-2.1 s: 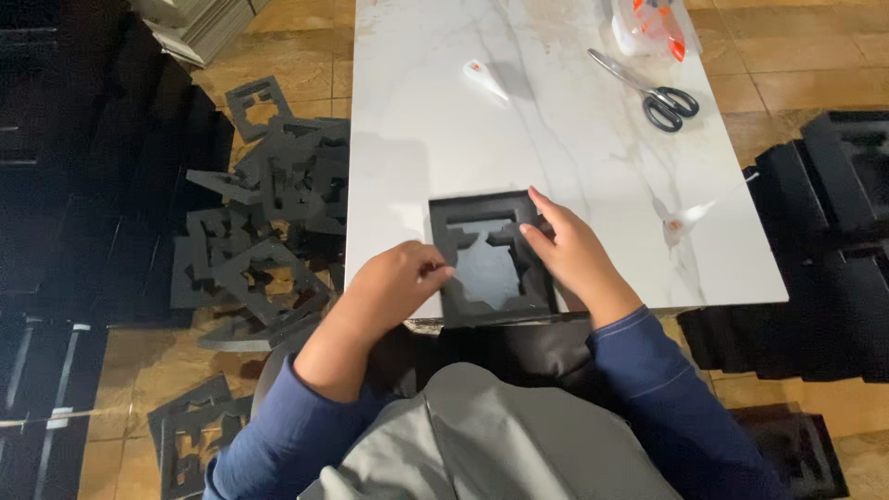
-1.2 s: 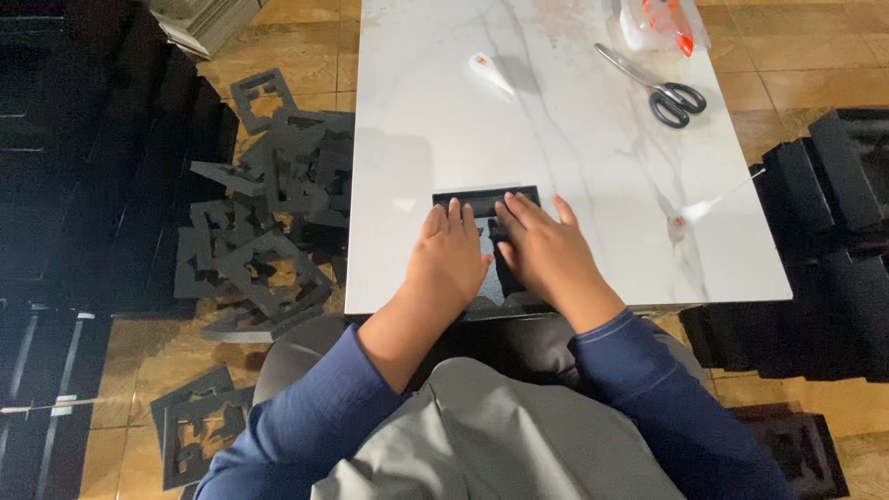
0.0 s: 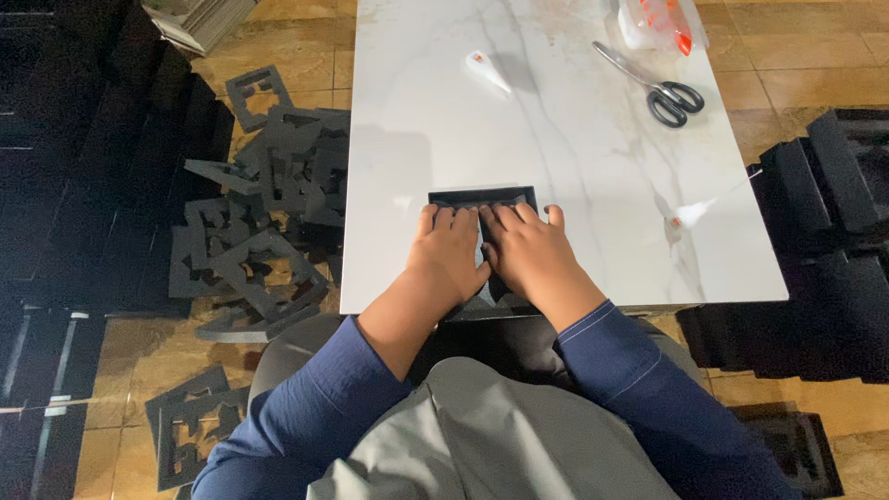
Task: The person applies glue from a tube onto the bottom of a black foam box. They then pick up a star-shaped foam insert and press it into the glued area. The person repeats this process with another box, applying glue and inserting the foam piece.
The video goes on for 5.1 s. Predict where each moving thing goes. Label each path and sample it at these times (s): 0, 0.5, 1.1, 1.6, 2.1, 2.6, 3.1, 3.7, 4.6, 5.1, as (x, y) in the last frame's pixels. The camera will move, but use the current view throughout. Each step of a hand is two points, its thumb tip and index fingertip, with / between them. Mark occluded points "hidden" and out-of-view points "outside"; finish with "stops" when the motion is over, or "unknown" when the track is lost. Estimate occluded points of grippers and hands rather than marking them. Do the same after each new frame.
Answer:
left hand: (487, 261)/(471, 211) (485, 255)/(458, 206) (491, 259)/(459, 216) (490, 259)/(459, 216) (490, 258)/(469, 207) (490, 262)/(467, 211) (485, 260)/(458, 227) (475, 269)/(457, 250) (478, 297)/(451, 278) (476, 326)/(459, 296)
right hand: (490, 245)/(485, 216) (494, 244)/(492, 206) (492, 244)/(491, 207) (491, 243)/(490, 208) (494, 247)/(487, 212) (493, 248)/(485, 214) (509, 237)/(503, 217) (523, 262)/(509, 242) (519, 286)/(535, 283) (511, 324)/(531, 301)

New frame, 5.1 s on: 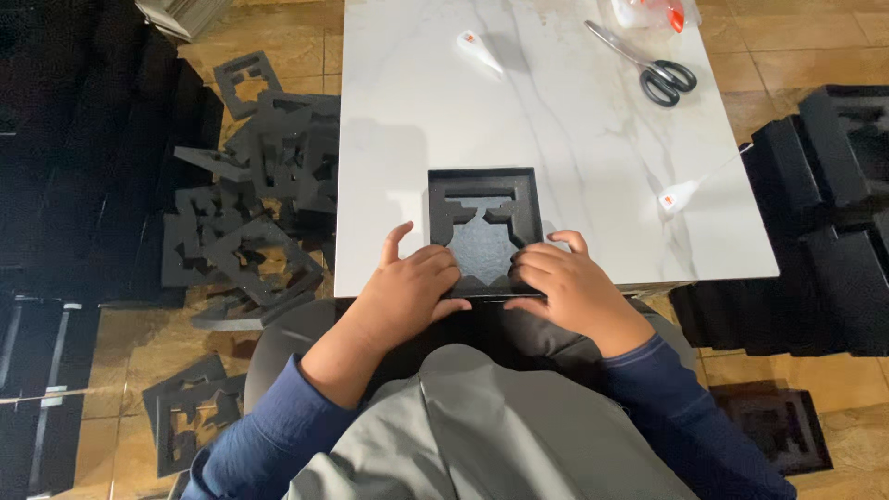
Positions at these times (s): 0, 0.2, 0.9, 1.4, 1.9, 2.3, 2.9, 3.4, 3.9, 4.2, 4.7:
left hand: (469, 307)/(451, 278) (468, 307)/(458, 281) (489, 270)/(456, 239) (492, 242)/(455, 211) (487, 242)/(449, 198) (485, 244)/(449, 198) (481, 233)/(433, 189) (482, 238)/(446, 191) (482, 242)/(464, 194) (480, 245)/(454, 197) (488, 243)/(464, 192)
right hand: (503, 305)/(523, 282) (505, 305)/(517, 282) (493, 247)/(512, 240) (488, 220)/(503, 205) (495, 220)/(504, 186) (494, 218)/(513, 186) (499, 216)/(526, 184) (494, 224)/(503, 190) (489, 227)/(486, 200) (495, 224)/(498, 195) (492, 225)/(489, 193)

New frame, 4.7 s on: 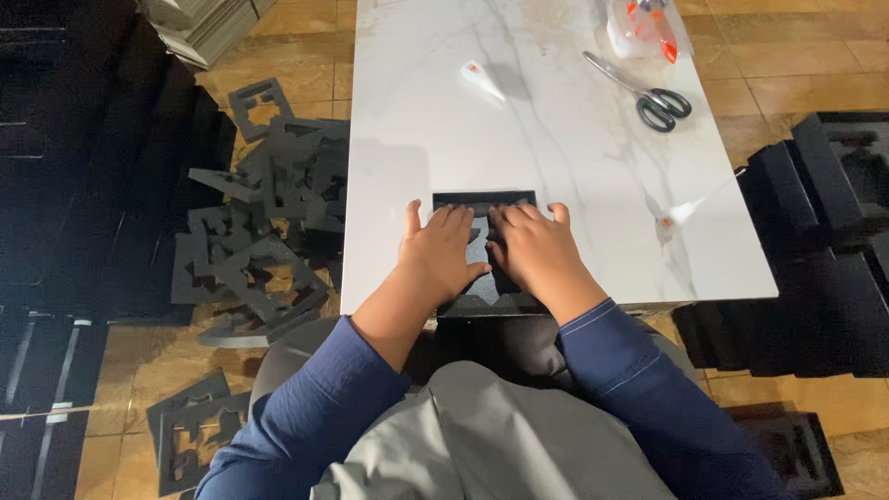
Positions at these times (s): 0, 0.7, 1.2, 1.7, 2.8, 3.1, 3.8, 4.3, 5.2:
left hand: (491, 262)/(467, 213) (490, 266)/(462, 211) (491, 268)/(459, 216) (490, 262)/(470, 213) (477, 280)/(446, 241) (481, 282)/(446, 246) (487, 318)/(450, 288) (464, 320)/(455, 313) (487, 254)/(472, 213)
right hand: (495, 244)/(492, 214) (493, 245)/(499, 208) (489, 244)/(498, 215) (491, 248)/(488, 214) (510, 260)/(518, 238) (510, 265)/(521, 244) (513, 300)/(529, 290) (528, 320)/(537, 314) (493, 241)/(500, 221)

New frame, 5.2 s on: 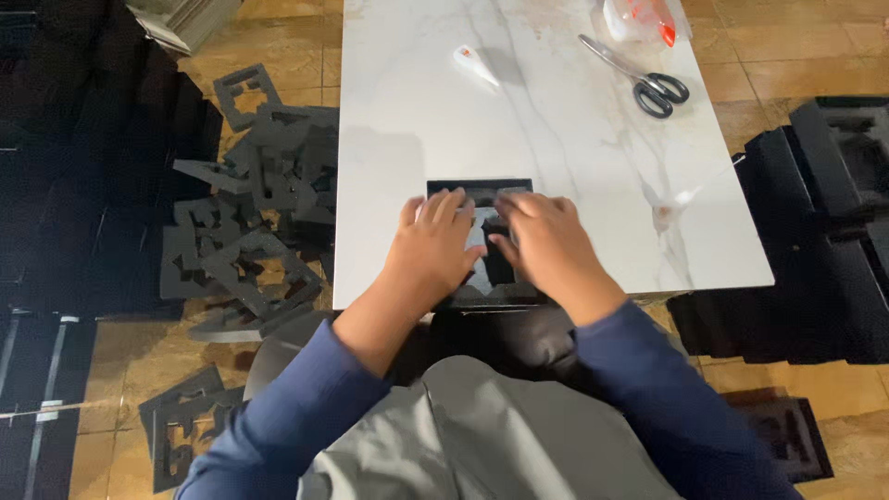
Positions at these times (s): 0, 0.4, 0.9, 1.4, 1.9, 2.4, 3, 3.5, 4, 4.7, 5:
black box with star-cutout foam insert: (482, 243) (482, 248) (482, 247) (483, 247) (482, 247) (479, 242) (476, 244) (475, 245) (477, 244) (563, 278) (748, 418)
left hand: (484, 249)/(469, 207) (482, 261)/(454, 224) (480, 258)/(461, 213) (474, 242)/(462, 227) (449, 252)/(424, 203) (445, 254)/(424, 201) (469, 318)/(451, 290) (483, 300)/(457, 258) (466, 245)/(444, 189) (528, 342)/(501, 252) (693, 451)/(734, 368)
right hand: (490, 236)/(497, 215) (490, 242)/(497, 221) (495, 247)/(499, 214) (498, 234)/(510, 224) (526, 260)/(540, 213) (532, 253)/(541, 210) (490, 313)/(505, 292) (475, 274)/(499, 255) (496, 235)/(500, 197) (600, 343)/(644, 294) (748, 490)/(808, 470)

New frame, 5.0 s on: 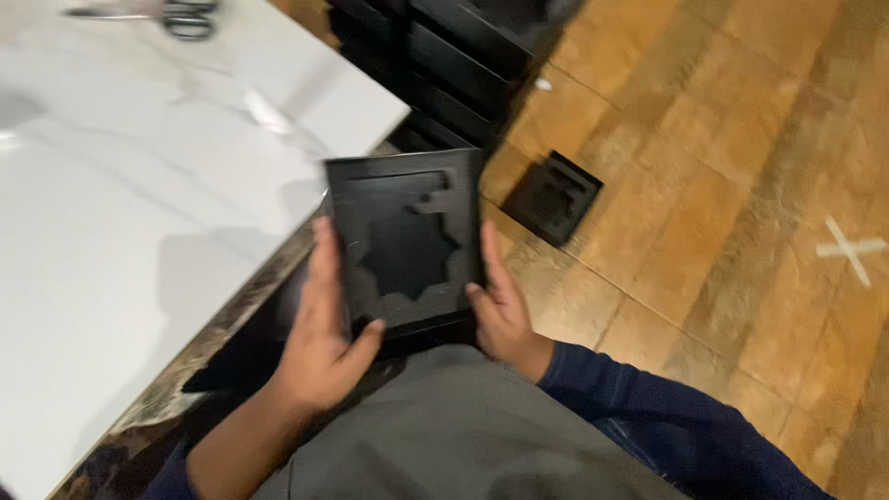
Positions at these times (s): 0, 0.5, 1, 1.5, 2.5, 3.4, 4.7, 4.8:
black box with star-cutout foam insert: (406, 247) (568, 213) (578, 172) (580, 168) (554, 174) (548, 171) hidden hidden
left hand: (376, 318)/(330, 234) (540, 243)/(515, 204) (525, 193)/(510, 184) (524, 192)/(513, 176) (523, 190)/(497, 189) (521, 192)/(492, 188) outside outside
right hand: (473, 285)/(487, 233) (593, 254)/(602, 219) (599, 176)/(591, 159) (615, 192)/(612, 193) (579, 206)/(587, 194) (577, 197)/(587, 190) (223, 348)/(197, 344) (85, 417)/(52, 426)

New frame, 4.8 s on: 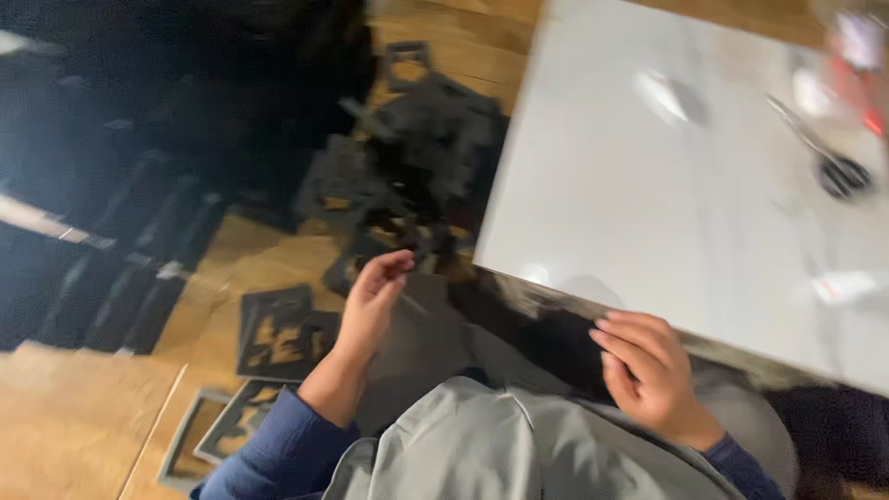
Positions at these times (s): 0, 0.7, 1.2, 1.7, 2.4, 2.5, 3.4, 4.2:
empty black box: hidden (269, 140) (286, 184) (624, 214) (706, 237) stops
white glue tube with long nozzle: (845, 287) (845, 287) (845, 287) (845, 287) (845, 287) (845, 287) (819, 244) (774, 225)
left hand: (402, 277)/(406, 255) (321, 201)/(265, 171) (313, 247)/(260, 223) (577, 299)/(577, 248) (644, 267)/(650, 207) (642, 265)/(649, 207) (641, 266)/(642, 210) (643, 264)/(637, 204)
right hand: (610, 352)/(594, 334) (342, 145)/(362, 119) (371, 188)/(389, 183) (689, 293)/(705, 247) (764, 286)/(761, 263) (822, 280)/(836, 257) (808, 259)/(811, 231) (777, 243)/(797, 220)

